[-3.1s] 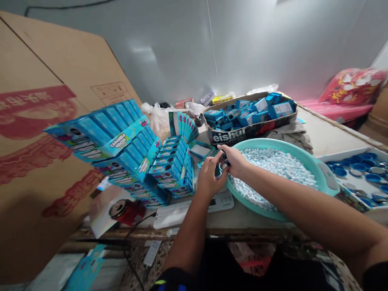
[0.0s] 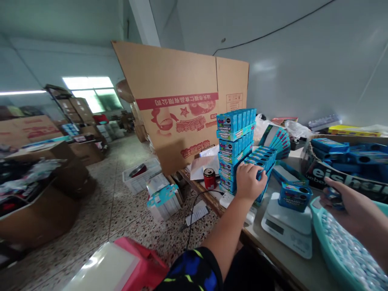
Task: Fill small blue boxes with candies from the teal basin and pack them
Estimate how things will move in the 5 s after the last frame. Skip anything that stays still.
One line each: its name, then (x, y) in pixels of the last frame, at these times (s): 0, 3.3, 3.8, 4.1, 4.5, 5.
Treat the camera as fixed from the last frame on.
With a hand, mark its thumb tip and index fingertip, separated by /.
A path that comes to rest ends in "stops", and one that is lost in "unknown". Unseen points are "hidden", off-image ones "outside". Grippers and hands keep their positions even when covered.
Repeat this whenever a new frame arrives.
left hand: (266, 173)/(264, 172) (266, 161)/(265, 167) (305, 179)/(303, 175) (320, 193)/(313, 188) (301, 185)/(298, 176) (267, 152)/(270, 149)

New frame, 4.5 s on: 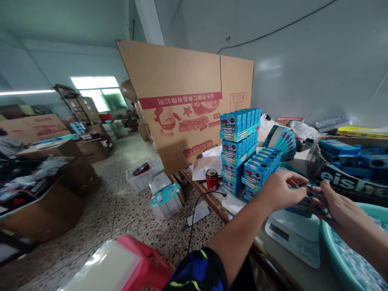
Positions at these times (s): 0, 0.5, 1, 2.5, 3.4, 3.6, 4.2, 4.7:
bunch of small blue and silver lids: (322, 208) (326, 210) (320, 210) (322, 210) (320, 211) (321, 211) (325, 204) (330, 206)
left hand: (309, 189)/(305, 179) (271, 153)/(274, 150) (274, 156)/(277, 153) (278, 159)/(277, 159) (278, 159)/(275, 162) (280, 163)/(276, 164) (279, 163)/(275, 157) (284, 163)/(281, 160)
right hand: (315, 179)/(313, 196) (313, 181)/(313, 191) (307, 183)/(312, 195) (304, 186)/(311, 196) (306, 184)/(309, 202) (308, 183)/(312, 200) (310, 181)/(309, 190) (315, 181)/(315, 187)

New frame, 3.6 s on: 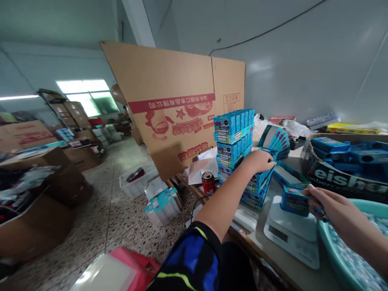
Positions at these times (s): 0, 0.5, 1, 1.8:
bunch of small blue and silver lids: (319, 212) (324, 205) (329, 207) (336, 208)
left hand: (276, 163)/(273, 164) (275, 163)/(271, 157) (280, 163)/(277, 161) (335, 215)/(334, 201)
right hand: (305, 184)/(310, 200) (307, 183)/(306, 191) (312, 182)/(312, 187) unknown

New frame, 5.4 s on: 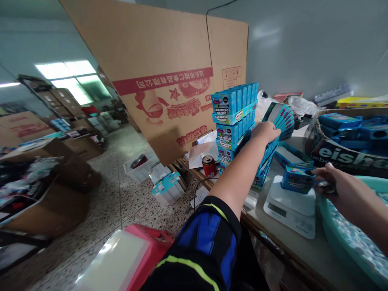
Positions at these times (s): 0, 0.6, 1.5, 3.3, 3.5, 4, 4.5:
bunch of small blue and silver lids: (326, 188) (325, 187) (323, 186) (333, 180) (329, 181) (332, 180) (337, 178)
left hand: (278, 131)/(274, 137) (278, 131)/(274, 136) (281, 144)/(277, 137) (271, 134)/(275, 136) (272, 134)/(274, 138) (326, 156)/(323, 158) (332, 163)/(325, 167)

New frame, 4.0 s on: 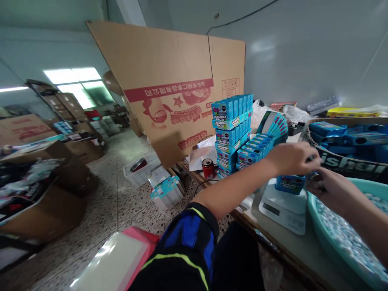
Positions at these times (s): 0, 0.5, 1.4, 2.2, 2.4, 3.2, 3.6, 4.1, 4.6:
bunch of small blue and silver lids: (316, 179) (321, 177) hidden (320, 175) (316, 176) (296, 176) (291, 171) (296, 171) (301, 170)
left hand: (311, 158)/(309, 161) (316, 165)/(311, 168) (269, 135)/(272, 133) (308, 142)/(316, 142) (330, 178)/(338, 175) (291, 175)/(299, 177) (288, 168)/(290, 170) (295, 168)/(297, 171) (258, 149)/(263, 146)
right hand: (306, 173)/(312, 174) (314, 166)/(320, 164) (310, 160)/(310, 161) (325, 158)/(314, 160) (337, 152)/(321, 159) (298, 169)/(297, 166) (292, 173)/(290, 168) (299, 172)/(296, 168) (302, 170)/(301, 167)

